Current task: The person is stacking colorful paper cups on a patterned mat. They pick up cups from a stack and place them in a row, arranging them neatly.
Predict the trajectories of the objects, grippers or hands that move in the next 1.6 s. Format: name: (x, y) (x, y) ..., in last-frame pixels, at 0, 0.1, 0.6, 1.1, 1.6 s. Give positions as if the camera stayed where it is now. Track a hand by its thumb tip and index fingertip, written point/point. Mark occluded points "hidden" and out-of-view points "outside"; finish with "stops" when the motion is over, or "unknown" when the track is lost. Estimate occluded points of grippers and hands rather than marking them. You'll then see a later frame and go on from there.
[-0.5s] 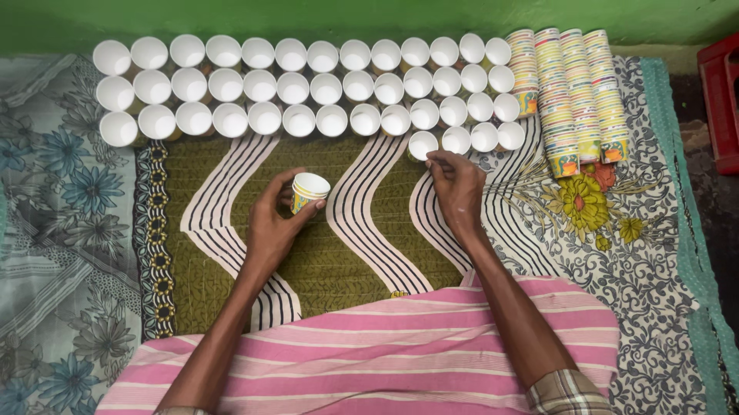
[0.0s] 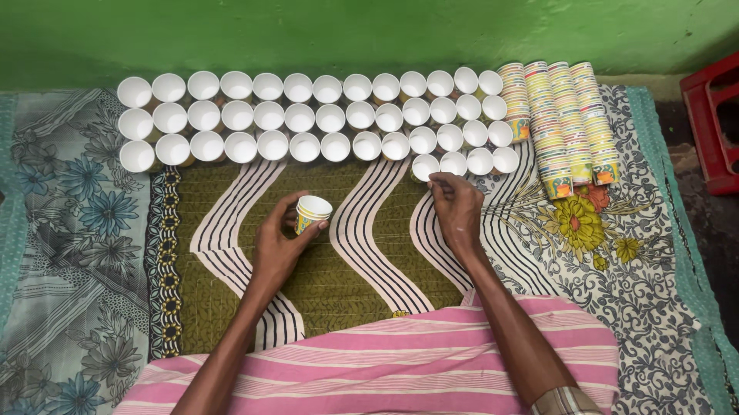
small stack of colorful paper cups: (312, 214) (312, 215) (312, 214) (313, 214) (328, 222)
left hand: (324, 228)/(306, 193) (324, 229)/(306, 193) (324, 229)/(306, 194) (324, 228)/(305, 192) (338, 237)/(322, 202)
right hand: (432, 183)/(431, 176) (432, 183)/(431, 175) (435, 185)/(433, 175) (430, 182)/(433, 168) (358, 230)/(352, 220)

